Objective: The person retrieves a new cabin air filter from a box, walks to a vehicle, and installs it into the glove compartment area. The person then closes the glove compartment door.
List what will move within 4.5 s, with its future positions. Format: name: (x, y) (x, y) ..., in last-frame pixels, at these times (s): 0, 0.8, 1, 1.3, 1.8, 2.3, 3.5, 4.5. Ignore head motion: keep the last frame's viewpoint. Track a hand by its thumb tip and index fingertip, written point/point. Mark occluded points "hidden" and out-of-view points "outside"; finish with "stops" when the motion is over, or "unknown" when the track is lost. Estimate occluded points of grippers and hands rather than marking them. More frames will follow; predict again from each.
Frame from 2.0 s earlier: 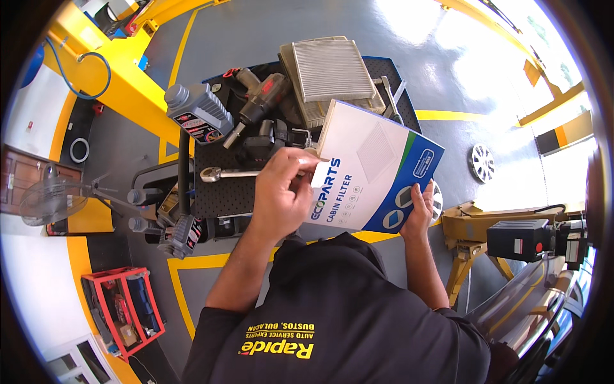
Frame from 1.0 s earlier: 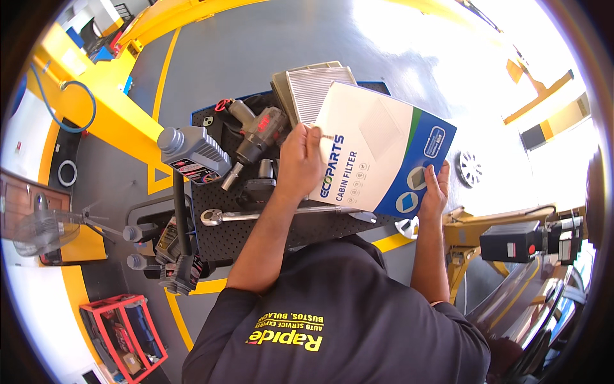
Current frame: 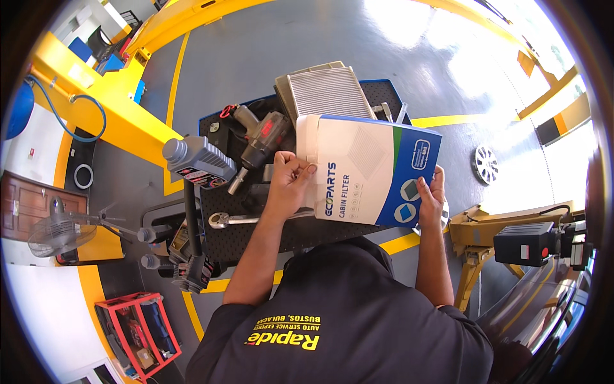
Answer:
white and blue cabin filter box: (372, 171) (365, 126) (373, 94) (352, 104) (352, 104) (352, 104) (371, 115) (386, 124)
new white pleated cabin filter: hidden (267, 141) (203, 135) (231, 170) (289, 158) (290, 163) stops
clear plastic wrapper: hidden (267, 141) (203, 135) (231, 170) (289, 158) (290, 163) stops
beige and green rag: hidden (364, 187) (364, 187) (364, 187) (373, 186) (388, 109) (394, 158) (428, 193)
left hand: (313, 170)/(312, 166) (213, 148)/(216, 152) (145, 190)/(148, 189) (169, 218)/(174, 213) (250, 191)/(244, 189) (303, 199)/(292, 186) (370, 163)/(351, 160) (432, 242)/(455, 149)
right hand: (421, 176)/(425, 166) (415, 117)/(410, 120) (418, 99)/(409, 104) (401, 128)/(409, 123) (385, 190)/(380, 175) (393, 109)/(402, 104) (408, 143)/(398, 142) (452, 181)/(431, 168)

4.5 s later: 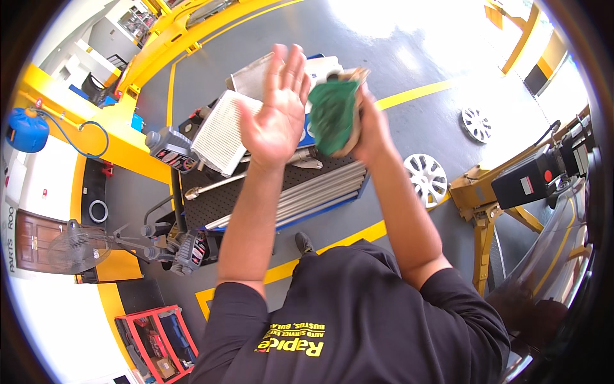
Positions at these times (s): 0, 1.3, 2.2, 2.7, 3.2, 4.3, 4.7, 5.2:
new white pleated cabin filter: (225, 132) (225, 132) (187, 131) (346, 31) (470, 52) (487, 45) (510, 50) (541, 73)
clear plastic wrapper: (225, 132) (225, 132) (187, 131) (346, 31) (470, 52) (487, 45) (510, 50) (541, 73)
beige and green rag: (337, 113) (305, 104) (273, 87) (273, 87) (273, 87) hidden hidden hidden
left hand: (263, 109)/(295, 52) (293, 173)/(275, 127) (160, 178)/(154, 166) (311, 69)/(309, 52) (455, 52)/(452, 39) (491, 40)/(489, 42) (509, 46)/(507, 46) (535, 66)/(533, 65)
right hand: (343, 89)/(325, 90) (297, 84)/(297, 84) unknown

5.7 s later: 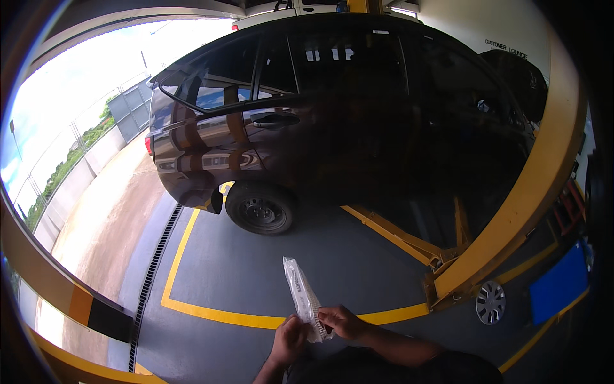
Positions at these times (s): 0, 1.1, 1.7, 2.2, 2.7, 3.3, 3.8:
new white pleated cabin filter: (305, 298) (394, 174) (426, 155) (445, 144) (445, 136) (410, 144) (427, 146)
clear plastic wrapper: (305, 298) (394, 174) (426, 155) (445, 144) (446, 137) (410, 144) (427, 146)
dark maroon car door: (460, 130) (460, 130) (460, 130) (460, 130) (460, 130) (453, 120) (472, 144)
left hand: (305, 327)/(304, 329) (391, 175)/(390, 183) (426, 154)/(423, 158) (438, 135)/(437, 141) (440, 137)/(440, 136) (404, 147)/(403, 142) (422, 144)/(423, 136)
right hand: (317, 315)/(321, 322) (396, 174)/(396, 183) (428, 154)/(425, 160) (453, 150)/(449, 152) (452, 139)/(448, 143) (432, 128)/(441, 126) (465, 162)/(471, 150)

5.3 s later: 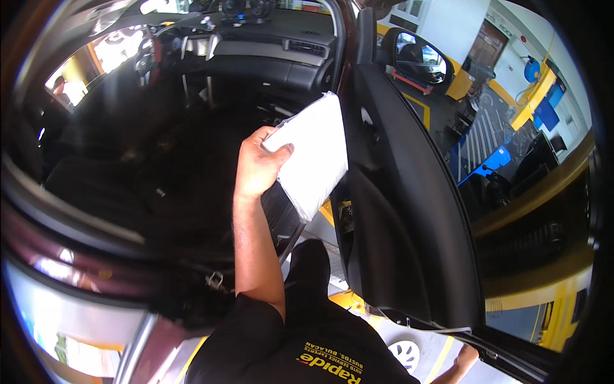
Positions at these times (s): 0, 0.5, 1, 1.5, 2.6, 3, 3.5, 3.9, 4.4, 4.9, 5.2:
new white pleated cabin filter: (312, 154) (327, 121) (313, 144) (309, 128) (281, 99) (285, 100) (291, 103) (286, 104) (284, 112) (278, 120) (279, 120)
clear plastic wrapper: (312, 154) (327, 121) (313, 144) (309, 128) (281, 99) (286, 102) (292, 103) (286, 104) (286, 109) (286, 102) (279, 99)
left hand: (291, 148)/(288, 138) (301, 110)/(309, 98) (295, 122)/(295, 125) (296, 114)/(295, 102) (274, 87)/(271, 93) (278, 90)/(277, 96) (277, 97)/(278, 97) (274, 97)/(273, 96) (267, 100)/(271, 96) (272, 100)/(275, 94) (272, 94)/(272, 96)
right hand: (471, 331)/(474, 326) (398, 224)/(406, 223) (334, 159)/(336, 166) (333, 133)/(332, 145) (282, 117)/(289, 115) (292, 116)/(291, 116) (312, 118)/(313, 119) (297, 121)/(301, 121) (313, 119)/(316, 115) (306, 105)/(306, 105) (307, 103)/(301, 109)

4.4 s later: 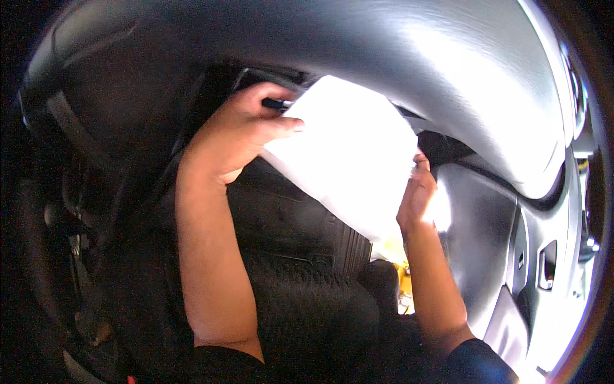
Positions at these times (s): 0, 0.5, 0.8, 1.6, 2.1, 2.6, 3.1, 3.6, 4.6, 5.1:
new white pleated cabin filter: (345, 154) (331, 183) (327, 178) (304, 45) (317, 27) (310, 3) outside outside (327, 3) (333, 9)
clear plastic wrapper: (350, 144) (349, 122) (328, 114) (274, 151) (243, 148) (283, 135) (287, 144) (249, 14) (192, 182) (313, 89)
left hand: (302, 129)/(298, 105) (321, 129)/(309, 97) (297, 95)/(286, 94) (230, 84)/(215, 77) (215, 70)/(224, 49) (255, 69)/(244, 60) (247, 88)/(238, 77) (279, 14)/outside (208, 126)/(197, 131) (279, 46)/(276, 39)
right hand: (414, 171)/(408, 152) (407, 138)/(400, 133) (411, 134)/(381, 138) (380, 78)/(362, 78) (380, 52)/(361, 50) (314, 30)/(350, 10) (361, 10)/(375, 4) (364, 14)/(378, 0) (296, 212)/(292, 189) (364, 106)/(377, 73)

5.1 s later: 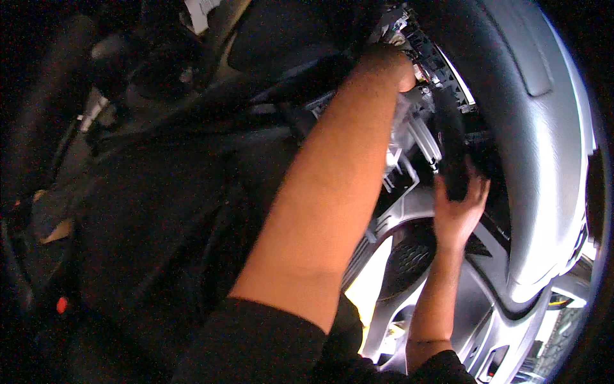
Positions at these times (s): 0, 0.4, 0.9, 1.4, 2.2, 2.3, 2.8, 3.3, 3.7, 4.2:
clear plastic wrapper: (399, 130) (433, 123) (441, 118) (440, 126) (452, 120) (450, 117) (445, 119) (432, 119) (363, 101) (269, 130)
black plastic filter cover strip: (449, 134) (466, 87) (459, 69) (469, 84) (471, 76) (472, 78) (474, 75) (464, 63) hidden hidden
dark glove compartment bin: (395, 173) (395, 173) (395, 173) (395, 173) (395, 173) (395, 173) (395, 173) (395, 173) (395, 173) (367, 171)
left hand: (399, 76)/(396, 66) (451, 64)/(437, 57) (445, 55)/(445, 57) (448, 61)/(445, 63) (452, 55)/(444, 43) (450, 55)/(432, 25) (455, 64)/(438, 24) (448, 55)/(435, 30) (455, 95)/(458, 74) (308, 85)/(310, 70)
right hand: (440, 175)/(466, 157) (462, 112)/(475, 91) (471, 122)/(483, 113) (481, 127)/(488, 121) (486, 125)/(490, 119) (490, 126)/(493, 121) (488, 120)/(493, 115) (482, 107)/(485, 106) (468, 125)/(474, 123) (371, 200)/(370, 207)

